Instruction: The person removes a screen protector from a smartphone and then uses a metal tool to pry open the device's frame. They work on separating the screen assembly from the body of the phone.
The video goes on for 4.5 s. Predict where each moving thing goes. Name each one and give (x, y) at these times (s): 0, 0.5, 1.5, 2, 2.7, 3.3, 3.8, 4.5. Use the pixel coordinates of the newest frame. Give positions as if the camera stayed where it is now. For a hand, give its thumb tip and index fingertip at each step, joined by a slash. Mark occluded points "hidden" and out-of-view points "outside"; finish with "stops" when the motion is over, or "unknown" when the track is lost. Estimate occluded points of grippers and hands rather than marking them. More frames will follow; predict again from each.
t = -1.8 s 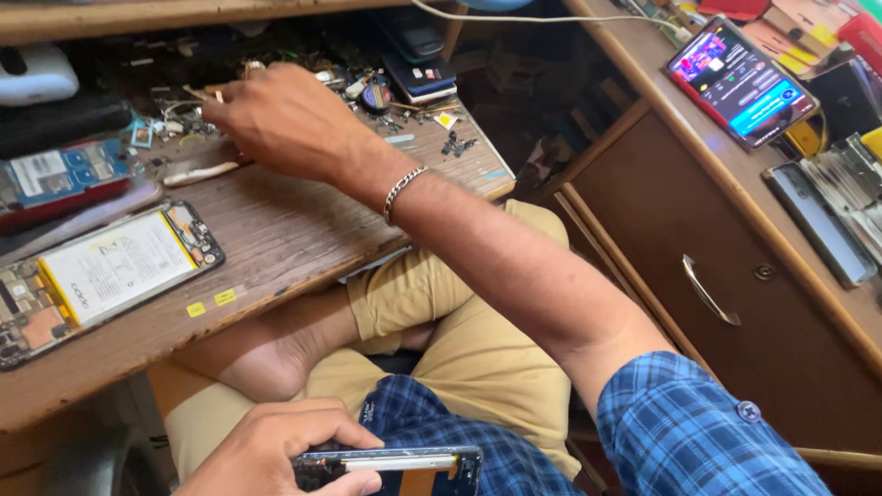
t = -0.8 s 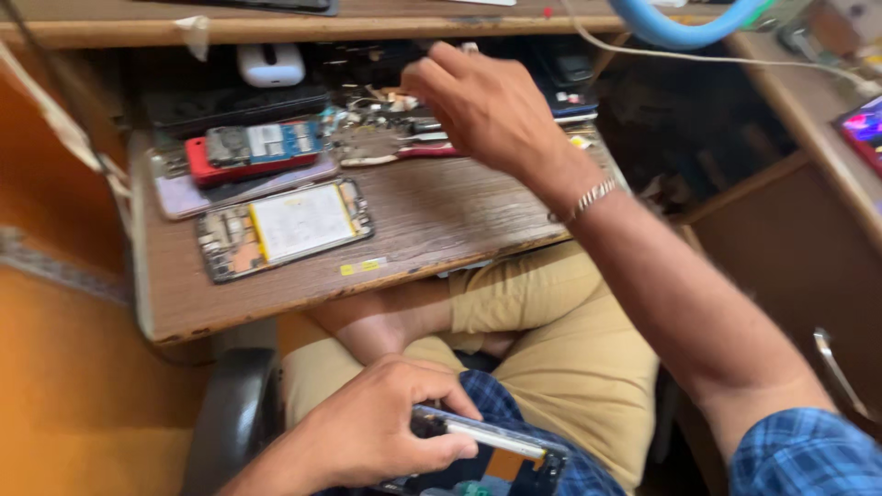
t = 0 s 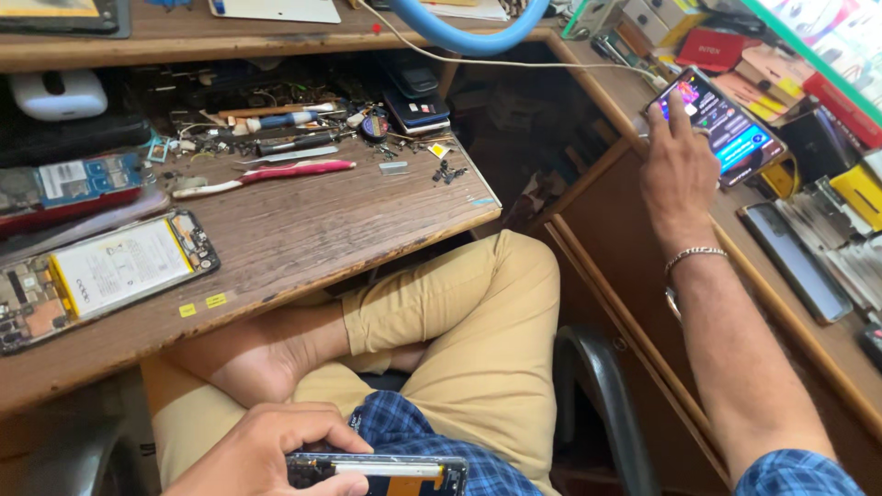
opened dark blue smartphone: (379, 477) (371, 478) outside outside (398, 494) stops
long metal tweezers: hidden hidden (514, 382) (543, 410) (546, 416) (544, 426) (537, 438) (534, 426)
left hand: (359, 490)/(361, 463) (352, 493)/(355, 466) outside/(346, 474) outside/(363, 481) outside/(389, 467) outside/(385, 472) outside/(392, 483) outside
right hand: (662, 144)/(655, 113) (663, 142)/(655, 116) (503, 387)/(477, 373) (540, 391)/(516, 362) (497, 449)/(497, 429) (493, 453)/(495, 435) (484, 463)/(486, 446) (491, 453)/(495, 442)

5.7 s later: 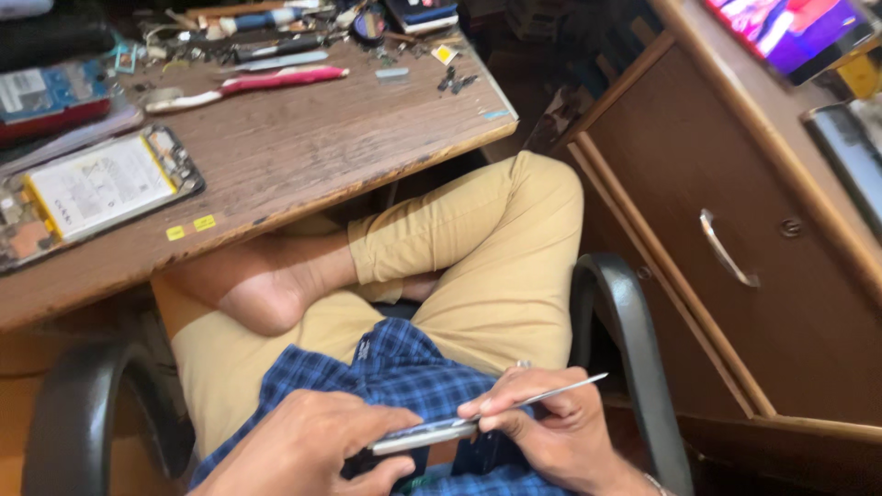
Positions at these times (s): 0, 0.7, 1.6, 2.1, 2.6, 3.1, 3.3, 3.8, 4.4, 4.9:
opened dark blue smartphone: (425, 446) (425, 433) (425, 422) (420, 435) (416, 438) (420, 443) (418, 445) (419, 443) (420, 434) (421, 433)
long metal tweezers: (535, 398) (563, 376) (551, 362) (500, 389) (480, 397) (502, 396) (485, 405) (500, 386) (490, 381) (569, 323)
left hand: (408, 470)/(417, 424) (399, 464)/(418, 426) (384, 432)/(411, 404) (393, 445)/(412, 410) (407, 466)/(415, 420) (408, 470)/(415, 421) (409, 471)/(418, 426) (405, 470)/(414, 423) (407, 461)/(418, 418) (398, 454)/(408, 408)
right hand: (491, 415)/(490, 404) (507, 402)/(504, 391) (535, 382)/(512, 378) (481, 422)/(473, 412) (486, 410)/(470, 400) (482, 411)/(482, 407) (469, 421)/(473, 414) (485, 410)/(489, 403) (467, 401)/(477, 395) (527, 351)/(524, 350)

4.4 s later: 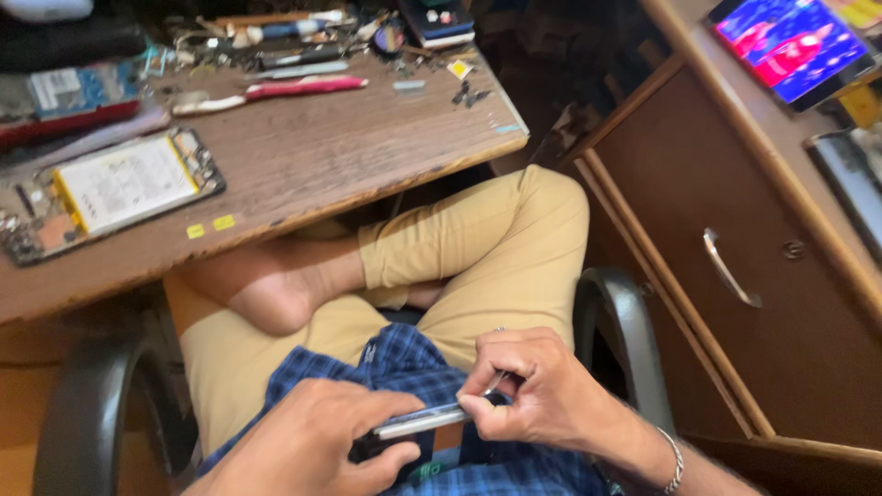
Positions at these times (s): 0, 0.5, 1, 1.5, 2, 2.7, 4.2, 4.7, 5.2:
long metal tweezers: (492, 384) (571, 331) (520, 427) (520, 418) (513, 441) (523, 443) (506, 422) (527, 411) (570, 353)
left hand: (409, 460)/(420, 419) (402, 453)/(412, 408) (409, 452)/(418, 408) (404, 453)/(415, 415) (403, 454)/(414, 415) (404, 465)/(417, 418) (408, 466)/(420, 418) (408, 459)/(418, 409) (400, 446)/(410, 401)
right hand: (469, 403)/(480, 398) (529, 357)/(526, 356) (499, 413)/(467, 401) (497, 404)/(470, 392) (489, 415)/(465, 402) (508, 426)/(476, 420) (468, 418)/(465, 391) (478, 390)/(487, 387) (513, 348)/(504, 338)

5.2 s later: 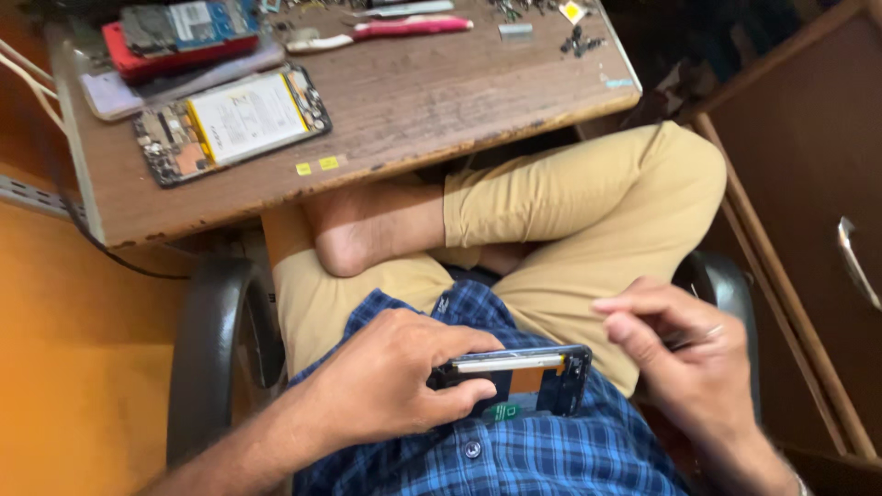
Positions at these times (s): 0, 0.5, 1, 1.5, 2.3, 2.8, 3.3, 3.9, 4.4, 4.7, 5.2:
opened dark blue smartphone: (511, 380) (508, 369) (506, 353) (504, 324) (463, 130) (461, 123) (458, 118) (456, 121) (454, 120) (455, 121) (460, 125)
long metal tweezers: (678, 339) (617, 336) (646, 308) (647, 295) (610, 60) (577, 72) (574, 67) (568, 70) (577, 56) (573, 61) (574, 82)
left hand: (487, 392)/(501, 353) (487, 378)/(492, 339) (480, 358)/(490, 331) (480, 320)/(475, 304) (434, 133)/(416, 130) (440, 125)/(419, 126) (440, 121)/(417, 121) (432, 126)/(420, 125) (433, 125)/(419, 122) (434, 126)/(418, 124) (440, 127)/(419, 129)
right hand: (611, 322)/(601, 310) (572, 353)/(565, 346) (598, 323)/(587, 319) (595, 301)/(582, 300) (589, 76)/(567, 84) (525, 80)/(533, 73) (519, 84)/(528, 76) (508, 88)/(521, 82) (519, 81)/(530, 74) (515, 84)/(527, 78) (509, 100)/(520, 90)

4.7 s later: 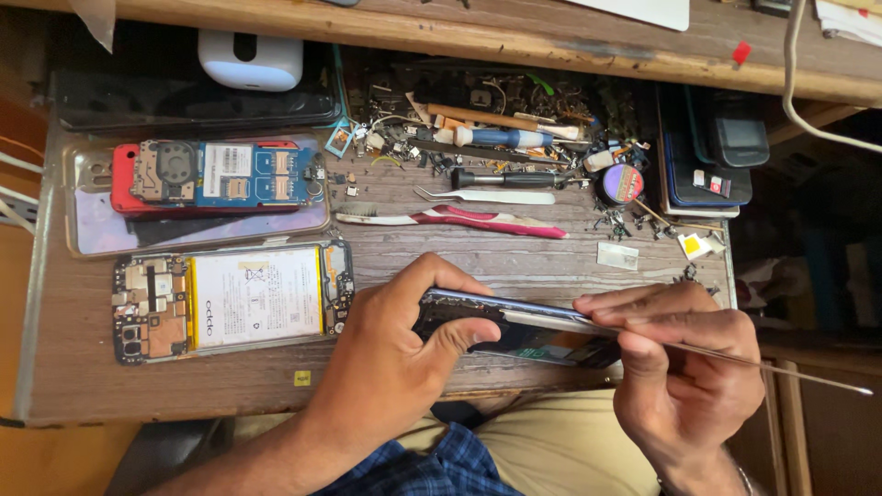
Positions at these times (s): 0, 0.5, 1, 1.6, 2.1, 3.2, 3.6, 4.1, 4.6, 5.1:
long metal tweezers: (730, 357) (715, 371) (729, 363) (719, 373) (728, 368) (733, 351) (728, 358) (731, 354) (733, 347) (636, 368)
left hand: (494, 322)/(474, 301) (501, 331)/(475, 303) (498, 333)/(476, 307) (500, 333)/(474, 306) (500, 332)/(476, 306) (496, 329)/(474, 303) (500, 329)/(473, 299) (497, 327)/(474, 303) (503, 330)/(470, 301) (506, 336)/(474, 306)
right hand: (628, 331)/(649, 321) (609, 330)/(631, 325) (633, 346)/(654, 333) (614, 332)/(637, 327) (630, 338)/(651, 328) (632, 333)/(651, 320) (624, 331)/(644, 322) (630, 335)/(649, 321) (645, 330)/(657, 318) (573, 344)/(589, 314)

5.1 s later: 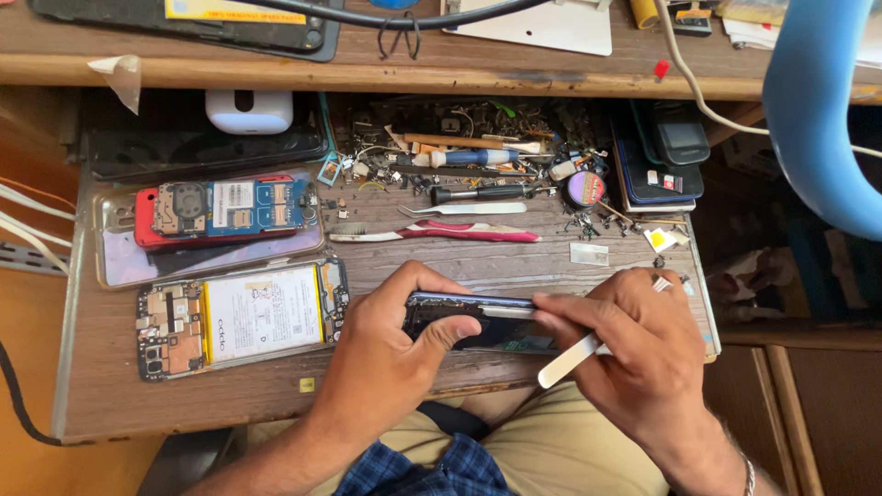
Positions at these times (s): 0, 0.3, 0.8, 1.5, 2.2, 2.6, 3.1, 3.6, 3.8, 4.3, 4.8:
long metal tweezers: (595, 340) (579, 332) (588, 330) (630, 318) (723, 290) (795, 294) (663, 317) (655, 295) (654, 305) (652, 307) (651, 313)
right hand: (541, 326)/(550, 297) (540, 303)/(556, 296) (555, 297)/(564, 300) (593, 287)/(601, 294) (692, 287)/(698, 277) (760, 282)/(731, 287) (598, 308)/(608, 285) (581, 294)/(594, 285) (574, 297)/(584, 285) (563, 295)/(580, 286) (563, 296)/(581, 286)

